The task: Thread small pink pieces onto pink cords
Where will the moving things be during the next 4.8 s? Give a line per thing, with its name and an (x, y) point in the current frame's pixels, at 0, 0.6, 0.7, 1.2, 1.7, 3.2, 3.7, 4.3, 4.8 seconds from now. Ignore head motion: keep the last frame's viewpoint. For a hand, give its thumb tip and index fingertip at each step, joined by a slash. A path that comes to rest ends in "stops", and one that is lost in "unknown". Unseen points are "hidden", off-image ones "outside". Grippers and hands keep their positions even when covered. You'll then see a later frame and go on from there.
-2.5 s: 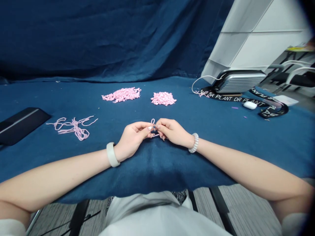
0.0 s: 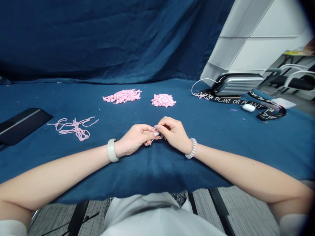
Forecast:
pink cord: (154, 137) (155, 133) (155, 133) (155, 132) (156, 135) (156, 135) (157, 128) (158, 130) (157, 134)
right hand: (156, 126)/(158, 132) (156, 125)/(156, 132) (156, 125)/(155, 131) (155, 132)/(147, 132) (155, 133)/(154, 136) (155, 129)/(157, 131) (159, 121)/(160, 125) (157, 120)/(160, 125) (154, 128)/(157, 132)

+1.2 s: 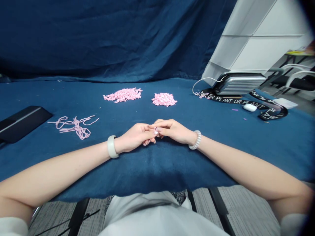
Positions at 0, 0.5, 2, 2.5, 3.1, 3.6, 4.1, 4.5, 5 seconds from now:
left hand: (159, 132)/(159, 138) (159, 134)/(157, 139) (161, 136)/(160, 137) (159, 131)/(161, 134) (159, 135)/(159, 138) (158, 137)/(157, 141) (159, 136)/(160, 135) (156, 129)/(155, 129) (154, 126)/(154, 127)
right hand: (155, 131)/(148, 131) (156, 131)/(155, 135) (156, 128)/(158, 130) (160, 119)/(161, 124) (158, 119)/(161, 124) (155, 126)/(157, 131) (155, 128)/(158, 133) (155, 125)/(157, 129) (155, 125)/(158, 128)

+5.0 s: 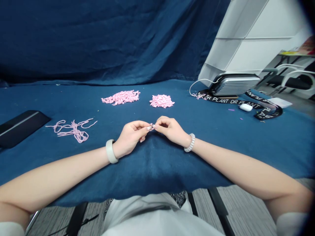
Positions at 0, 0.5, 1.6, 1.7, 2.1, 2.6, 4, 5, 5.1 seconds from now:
pink cord: (151, 128) (152, 129) (153, 134) (153, 134) (151, 132) (152, 134) (150, 125) (155, 117) (155, 116)
left hand: (151, 128)/(151, 128) (154, 128)/(153, 131) (156, 135)/(153, 136) (155, 134)/(152, 135) (154, 130)/(150, 132) (155, 131)/(153, 134) (148, 122)/(145, 124) (137, 117)/(135, 119) (137, 117)/(135, 119)
right hand: (153, 126)/(155, 130) (154, 125)/(156, 128) (155, 120)/(156, 129) (155, 120)/(155, 132) (154, 123)/(156, 131) (153, 129)/(150, 130) (154, 120)/(154, 125) (168, 110)/(169, 116) (169, 110)/(169, 115)

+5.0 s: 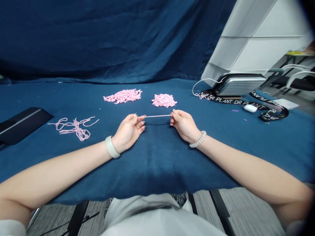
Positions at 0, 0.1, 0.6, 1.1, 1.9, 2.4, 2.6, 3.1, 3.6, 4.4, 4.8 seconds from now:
pink cord: (157, 116) (158, 116) (160, 128) (159, 128) (159, 128) (164, 128) (163, 130) (158, 135) (157, 135) (154, 134) (155, 134)
left hand: (140, 116)/(137, 118) (140, 116)/(138, 118) (157, 126)/(153, 118) (158, 129)/(156, 136) (159, 130)/(157, 135) (160, 134)/(159, 139) (158, 133)/(158, 139) (156, 132)/(158, 139) (159, 132)/(161, 130) (155, 125)/(155, 130) (155, 125)/(153, 129)
right hand: (171, 110)/(171, 116) (172, 109)/(172, 115) (163, 120)/(162, 125) (160, 122)/(155, 125) (161, 122)/(161, 125) (171, 110)/(176, 113) (168, 112)/(171, 116) (157, 122)/(161, 127) (155, 127)/(159, 131) (157, 123)/(159, 128) (158, 123)/(159, 129)

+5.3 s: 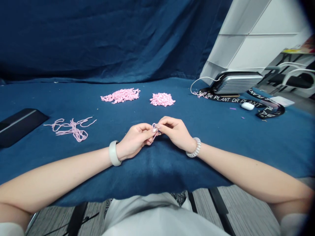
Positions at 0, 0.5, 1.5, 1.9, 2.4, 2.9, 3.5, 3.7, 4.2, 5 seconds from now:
left hand: (158, 130)/(157, 134) (158, 131)/(158, 136) (161, 138)/(159, 142) (159, 134)/(157, 139) (158, 132)/(155, 138) (159, 132)/(156, 138) (158, 135)/(155, 139) (158, 136)/(157, 140) (159, 135)/(156, 139) (161, 135)/(157, 139)
right hand: (156, 126)/(157, 130) (156, 128)/(156, 132) (157, 134)/(155, 137) (157, 126)/(159, 130) (155, 129)/(155, 132) (155, 125)/(159, 131) (157, 130)/(150, 126) (155, 135)/(149, 131) (156, 133)/(157, 133) (155, 128)/(161, 132)

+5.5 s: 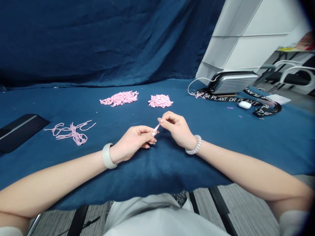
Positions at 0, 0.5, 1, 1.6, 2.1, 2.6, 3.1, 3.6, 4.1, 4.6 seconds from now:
pink cord: (157, 128) (159, 131) (155, 134) (153, 128) (153, 131) (154, 136) (153, 141) (154, 140) (153, 135) (152, 132)
left hand: (157, 134)/(156, 134) (154, 139)/(157, 141) (156, 151)/(160, 152) (155, 130)/(153, 132) (156, 132)/(154, 134) (158, 138)/(155, 137) (159, 145)/(155, 144) (157, 139)/(154, 140) (155, 132)/(150, 134) (153, 130)/(148, 132)
right hand: (158, 121)/(163, 127) (158, 119)/(163, 125) (151, 131)/(157, 135) (154, 124)/(159, 129) (153, 126)/(157, 131) (151, 132)/(156, 135) (149, 142)/(155, 137) (151, 134)/(158, 141) (154, 131)/(156, 136) (156, 130)/(155, 134)

